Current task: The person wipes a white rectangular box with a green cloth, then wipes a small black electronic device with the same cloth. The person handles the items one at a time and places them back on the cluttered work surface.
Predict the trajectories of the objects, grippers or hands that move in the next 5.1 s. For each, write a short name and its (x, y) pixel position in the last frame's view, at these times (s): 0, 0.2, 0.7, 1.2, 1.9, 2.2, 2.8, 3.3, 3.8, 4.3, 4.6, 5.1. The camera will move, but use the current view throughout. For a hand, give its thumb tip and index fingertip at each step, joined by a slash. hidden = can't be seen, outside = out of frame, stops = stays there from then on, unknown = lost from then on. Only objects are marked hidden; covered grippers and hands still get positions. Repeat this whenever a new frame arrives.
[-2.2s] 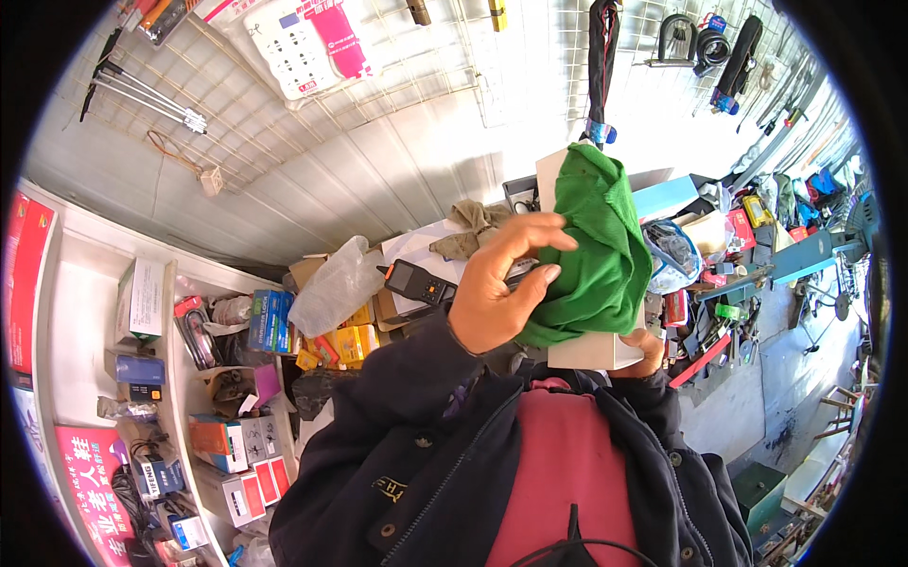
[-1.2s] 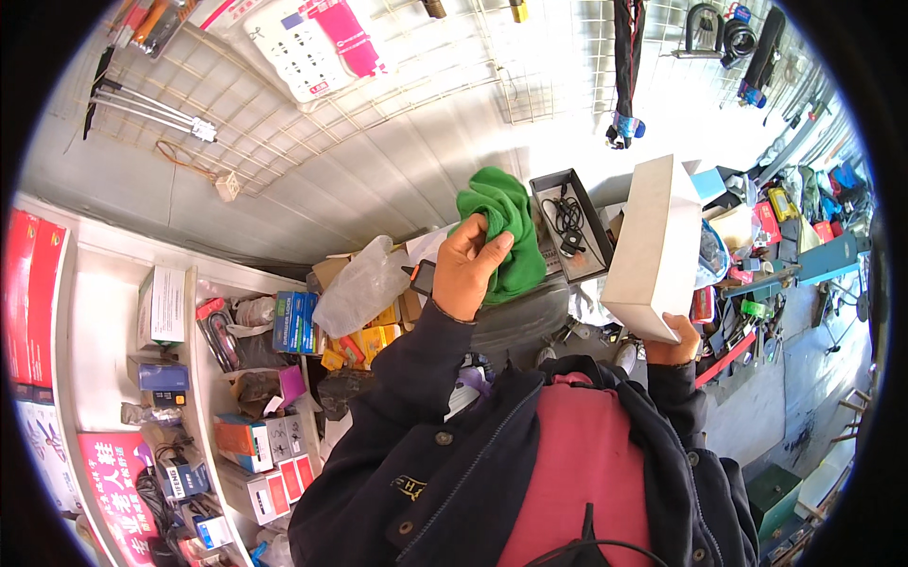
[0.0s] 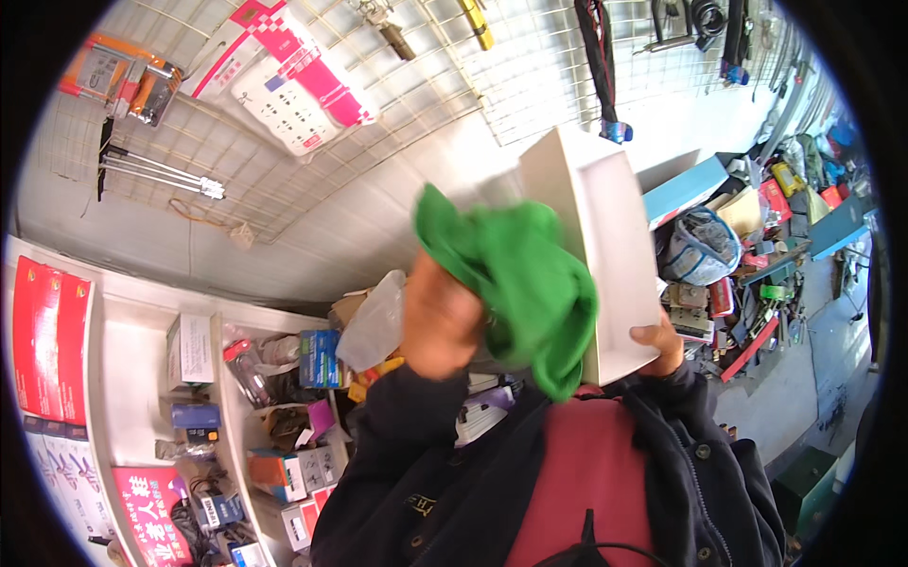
white rectangular box: (602, 252) (603, 243) (629, 191) (656, 206) (650, 223) (653, 214) (607, 273) (567, 304) (567, 309) (569, 309) (562, 295) (574, 291)
green cloth: (522, 283) (562, 276) (595, 268) (644, 295) (621, 235) (599, 268) (524, 226) (525, 227) (509, 247) (505, 246) (471, 256) (516, 260)
left hand: (461, 274)/(485, 240) (596, 356)/(598, 292) (611, 304)/(594, 233) (647, 365)/(653, 293) (635, 275)/(623, 208) (642, 323)/(645, 268) (508, 198)/(512, 177) (519, 209)/(501, 207) (509, 230)/(506, 215) (485, 250)/(489, 214) (449, 254)/(445, 230) (505, 236)/(491, 225)
right hand: (643, 332)/(617, 283) (658, 301)/(616, 261) (679, 291)/(644, 246) (687, 296)/(659, 255) (682, 314)/(658, 258) (682, 299)/(654, 254) (651, 325)/(636, 251) (633, 340)/(609, 262) (627, 344)/(609, 273) (622, 342)/(612, 278) (614, 339)/(613, 269) (592, 353)/(611, 268)

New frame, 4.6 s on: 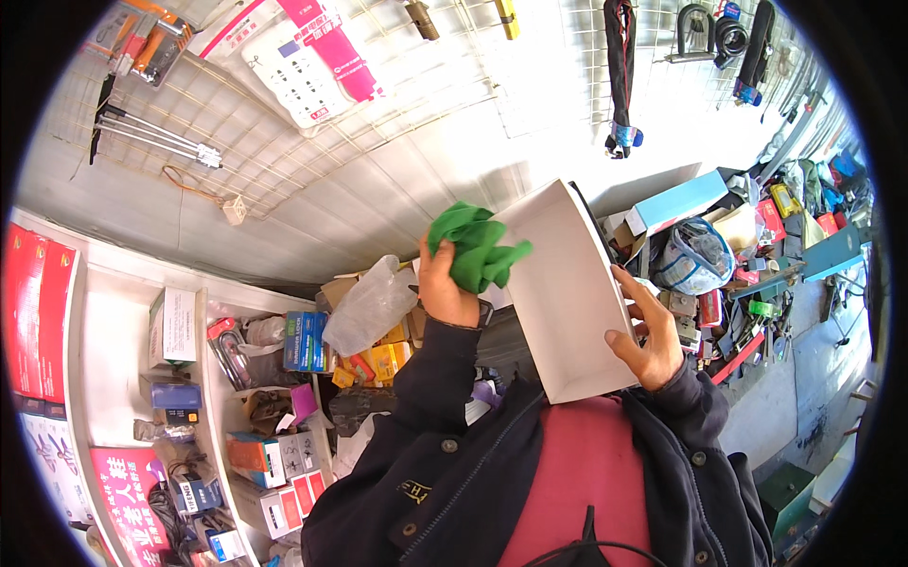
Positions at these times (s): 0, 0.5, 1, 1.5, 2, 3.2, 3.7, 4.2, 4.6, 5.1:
white rectangular box: (567, 292) (578, 289) (610, 292) (604, 296) (650, 266) (628, 256) (624, 266) (649, 246) (638, 247) (614, 276)
green cloth: (475, 245) (519, 253) (563, 247) (564, 242) (571, 294) (562, 225) (558, 218) (584, 316) (576, 251) (577, 256)
left hand: (453, 241)/(450, 217) (510, 228)/(497, 215) (561, 253)/(548, 202) (563, 206)/(559, 207) (572, 290)/(564, 251) (582, 211)/(586, 180) (592, 230)/(619, 196) (591, 305)/(620, 271) (587, 344)/(584, 294) (605, 293)/(607, 204)
right hand: (617, 340)/(619, 270) (594, 353)/(619, 269) (656, 279)/(620, 265) (648, 288)/(630, 291) (706, 261)/(676, 236) (638, 300)/(624, 249) (640, 302)/(620, 247) (641, 335)/(663, 232) (630, 324)/(680, 224) (607, 343)/(645, 247)

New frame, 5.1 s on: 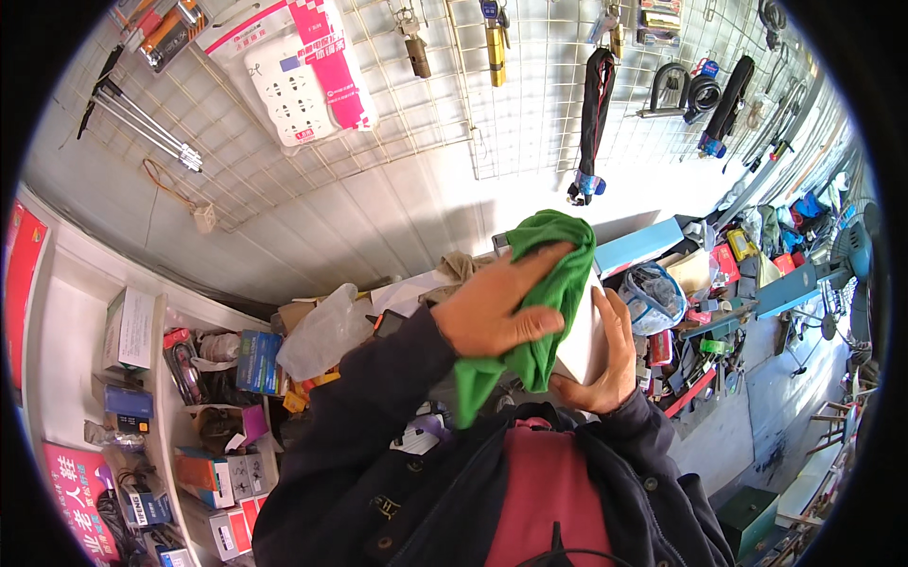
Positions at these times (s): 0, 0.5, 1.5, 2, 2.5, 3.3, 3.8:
white rectangular box: (570, 315) (574, 317) (578, 325) (582, 329) (604, 307) (587, 328) (595, 320)
green cloth: (539, 295) (545, 308) (546, 313) (551, 322) (532, 295) (576, 280) (574, 300)
left hand: (565, 329)/(569, 249) (573, 345)/(572, 253) (586, 319)/(577, 242) (593, 328)/(582, 255) (529, 334)/(541, 283) (576, 329)/(600, 299) (575, 317)/(593, 296)
right hand: (561, 377)/(601, 289) (562, 354)/(607, 281) (579, 350)/(618, 280) (591, 355)/(626, 288) (600, 336)/(648, 272) (602, 333)/(617, 273) (607, 326)/(632, 272)

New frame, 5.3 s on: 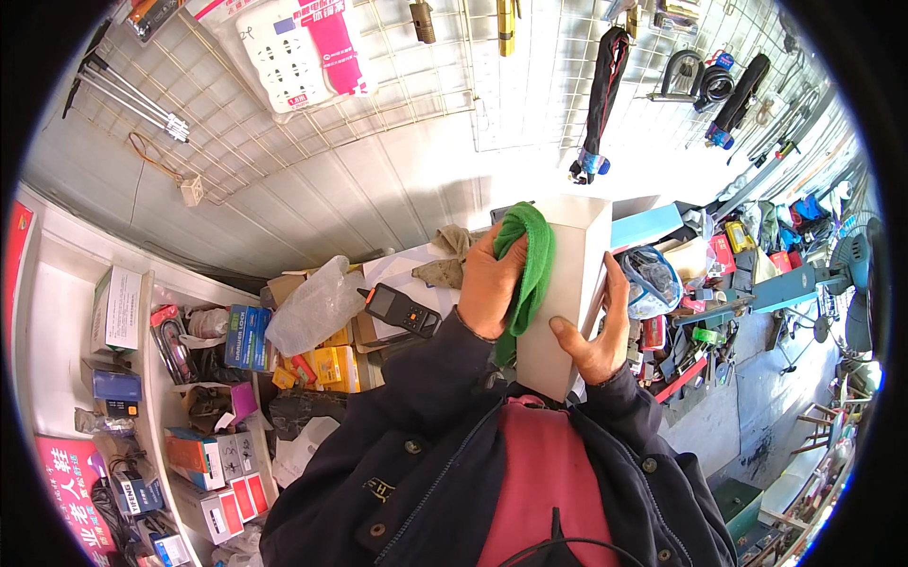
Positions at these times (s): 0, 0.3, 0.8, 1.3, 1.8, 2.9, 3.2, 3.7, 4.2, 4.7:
white rectangular box: (562, 295) (557, 298) (595, 289) (594, 295) (594, 290) (604, 307) (593, 300) (624, 277) (636, 298) (626, 303)
green cloth: (525, 269) (491, 252) (570, 257) (560, 227) (578, 212) (596, 232) (580, 229) (544, 315) (590, 313) (587, 285)
left hand: (525, 235)/(537, 228) (484, 221)/(500, 214) (561, 302)/(570, 240) (610, 267)/(613, 207) (613, 231)/(619, 182) (605, 165)/(613, 155) (576, 168)/(583, 157) (536, 286)/(546, 258) (605, 334)/(605, 312) (628, 300)/(627, 277)
right hand: (558, 323)/(609, 256) (633, 285)/(606, 253) (651, 273)/(621, 257) (655, 281)/(625, 260) (655, 280)/(624, 252) (658, 286)/(621, 267) (661, 288)/(629, 265) (684, 279)/(658, 250) (671, 269)/(647, 255) (665, 276)/(644, 254)

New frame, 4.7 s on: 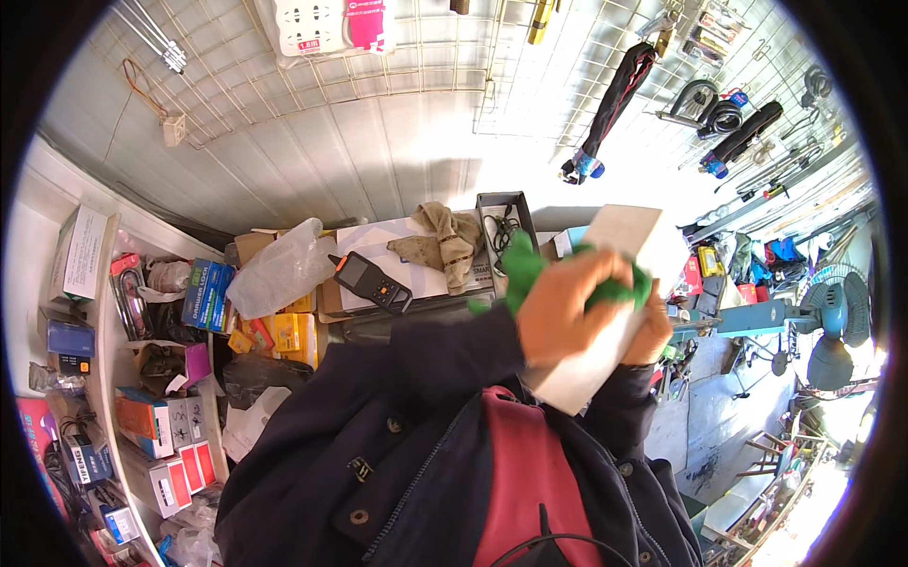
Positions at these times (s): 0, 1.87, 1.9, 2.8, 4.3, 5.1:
white rectangular box: (607, 305) (590, 329) (590, 328) (600, 321) (605, 287) (634, 311)
green cloth: (582, 281) (550, 277) (549, 276) (596, 264) (586, 310) (602, 333)
left hand: (619, 302)/(622, 279) (591, 223)/(591, 213) (590, 221)/(590, 213) (616, 279)/(619, 228) (610, 294)/(596, 272) (637, 327)/(627, 302)
right hand: (651, 285)/(631, 260) (663, 317)/(648, 277) (663, 316)/(647, 276) (648, 306)/(650, 280) (629, 302)/(638, 267) (707, 323)/(695, 277)

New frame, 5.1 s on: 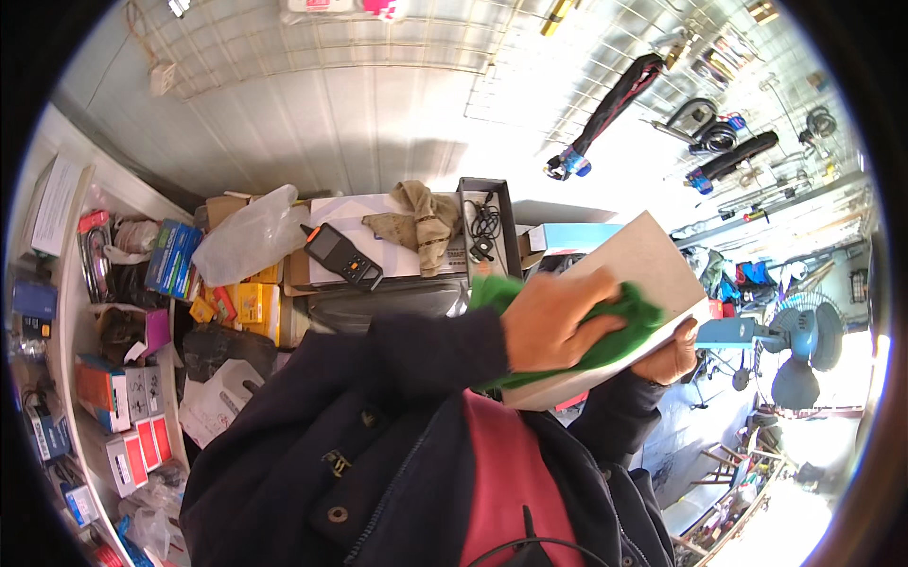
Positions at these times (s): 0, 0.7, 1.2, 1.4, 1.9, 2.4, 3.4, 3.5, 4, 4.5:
white rectangular box: (613, 309) (624, 327) (623, 332) (590, 323) (601, 302) (572, 292) (557, 316) stops
green cloth: (585, 326) (595, 334) (584, 345) (615, 251) (580, 280) (551, 250) (602, 225) (598, 235) (591, 259) (601, 257)
left hand: (620, 323)/(613, 298) (617, 320)/(612, 296) (594, 330)/(590, 309) (621, 239)/(613, 223) (596, 259)/(587, 251) (582, 235)/(571, 222) (608, 227)/(603, 210) (607, 253)/(606, 236) (592, 292)/(598, 274) (611, 301)/(615, 282)
right hand: (686, 328)/(676, 282) (703, 348)/(693, 303) (697, 352)/(688, 305) (681, 338)/(675, 293) (615, 317)/(626, 278) (541, 335)/(543, 312) (653, 276)/(613, 253) (653, 275)/(614, 252) (642, 280)/(612, 262) (651, 285)/(618, 268)

